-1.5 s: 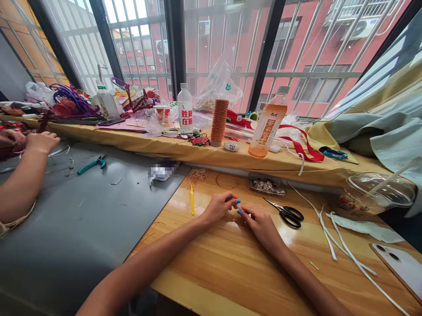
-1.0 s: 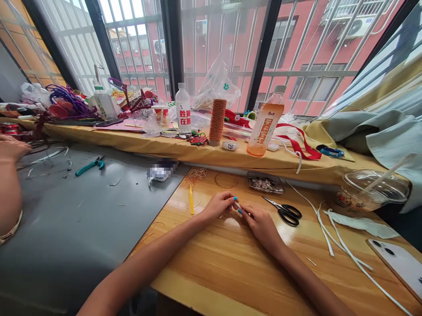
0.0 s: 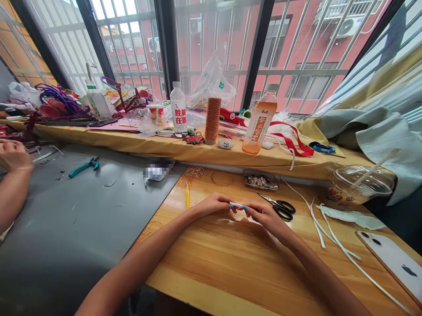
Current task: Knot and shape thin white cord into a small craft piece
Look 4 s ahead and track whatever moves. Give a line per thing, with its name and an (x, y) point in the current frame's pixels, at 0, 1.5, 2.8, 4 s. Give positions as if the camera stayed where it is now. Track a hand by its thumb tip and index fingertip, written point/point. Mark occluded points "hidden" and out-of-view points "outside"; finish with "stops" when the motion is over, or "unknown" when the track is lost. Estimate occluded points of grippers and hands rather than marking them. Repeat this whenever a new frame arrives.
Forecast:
small knotted white cord piece: (239, 206) (245, 199) (243, 205) (244, 209)
left hand: (232, 207)/(239, 213) (242, 213)/(244, 219) (239, 201)/(239, 187) (238, 212)/(245, 207)
right hand: (245, 207)/(241, 215) (252, 203)/(246, 206) (248, 205)/(243, 208) (246, 207)/(246, 217)

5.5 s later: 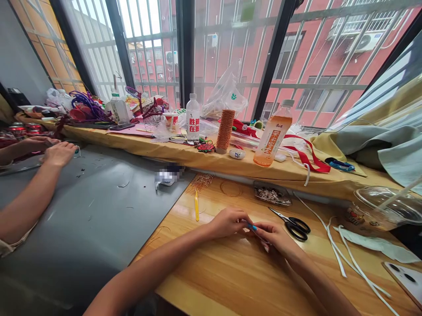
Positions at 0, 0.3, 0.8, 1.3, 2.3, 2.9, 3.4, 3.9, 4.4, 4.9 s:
left hand: (249, 225)/(252, 226) (249, 226)/(253, 228) (247, 225)/(249, 225) (246, 223)/(248, 224) (246, 222)/(248, 224) (247, 220)/(247, 221) (251, 229)/(248, 230) (246, 217)/(247, 222) (244, 213)/(246, 214) (245, 212)/(247, 212)
right hand: (251, 228)/(248, 235) (250, 230)/(247, 235) (253, 232)/(247, 232) (250, 233)/(243, 233) (254, 224)/(252, 229) (253, 230)/(247, 229) (256, 224)/(251, 225) (251, 227)/(245, 226) (247, 231)/(246, 224) (242, 231)/(239, 234)

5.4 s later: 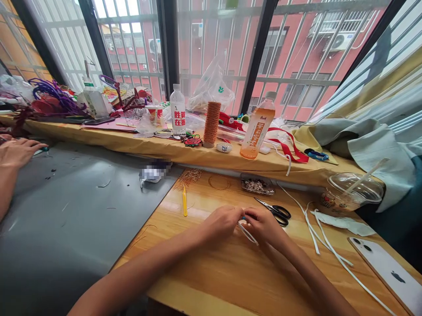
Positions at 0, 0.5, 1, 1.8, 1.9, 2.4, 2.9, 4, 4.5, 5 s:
small knotted white cord piece: (247, 231) (238, 214) (247, 242) (240, 225) (234, 216) (241, 211) (241, 222) (235, 211) (238, 209) (241, 207)
left hand: (241, 219)/(242, 221) (232, 199)/(233, 203) (243, 216)/(242, 222) (233, 214)/(236, 213) (231, 208)/(233, 207) (229, 195)/(232, 200) (231, 202)/(236, 205) (235, 204)/(237, 207) (236, 202)/(237, 205) (241, 218)/(243, 214)
right hand: (242, 215)/(241, 222) (231, 221)/(228, 227) (239, 216)/(240, 225) (244, 212)/(242, 219) (240, 216)/(236, 222) (231, 220)/(226, 222) (242, 210)/(237, 213) (238, 215)/(233, 219) (240, 212)/(236, 218) (247, 208)/(240, 209)

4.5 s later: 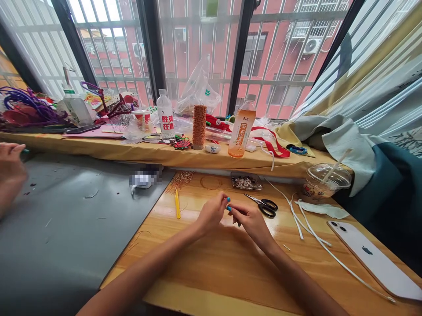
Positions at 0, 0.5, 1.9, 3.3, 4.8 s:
left hand: (226, 199)/(228, 202) (231, 214)/(233, 210) (228, 211)/(229, 214) (228, 213)/(231, 214) (226, 203)/(223, 189)
right hand: (230, 209)/(226, 214) (236, 204)/(230, 206) (234, 210)/(229, 211) (232, 210)/(232, 210) (235, 204)/(235, 206)

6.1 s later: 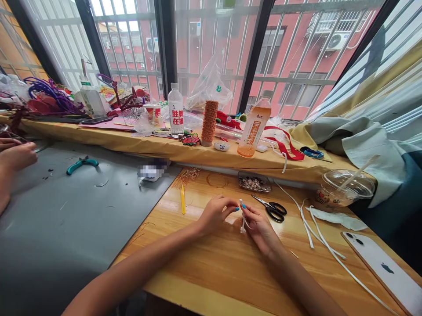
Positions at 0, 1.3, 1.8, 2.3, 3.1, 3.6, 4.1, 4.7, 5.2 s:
small knotted white cord piece: (243, 215) (243, 208) (240, 206) (237, 207) (240, 206) stops
left hand: (237, 209)/(238, 207) (243, 216)/(244, 217) (231, 200)/(237, 200) (232, 204)/(229, 197) (234, 207)/(237, 208) (232, 207)/(237, 206) (234, 207)/(237, 206) stops

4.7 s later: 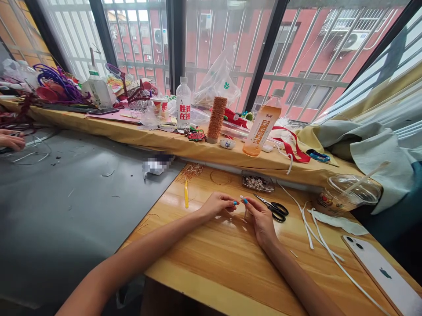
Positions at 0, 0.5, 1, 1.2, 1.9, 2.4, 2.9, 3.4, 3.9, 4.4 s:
small knotted white cord piece: (243, 201) (243, 201) (242, 201) (241, 201) (241, 206) (239, 210) (243, 216) (243, 208) (247, 218) (249, 224)
left hand: (239, 204)/(241, 205) (240, 204)/(241, 205) (237, 204)/(240, 206) (238, 205)/(241, 207) (237, 198)/(239, 207) (236, 202)/(239, 204) (237, 206)/(240, 210) (236, 209)/(245, 209) (235, 207)/(242, 209) (237, 212)/(243, 215)
right hand: (245, 202)/(244, 198) (245, 201)/(243, 199) (245, 201)/(242, 203) (244, 201)/(242, 203) (239, 203)/(238, 202) (238, 205)/(235, 200) (239, 202)/(237, 206) (243, 200)/(242, 205) (253, 199)/(254, 201) (260, 199)/(260, 200)

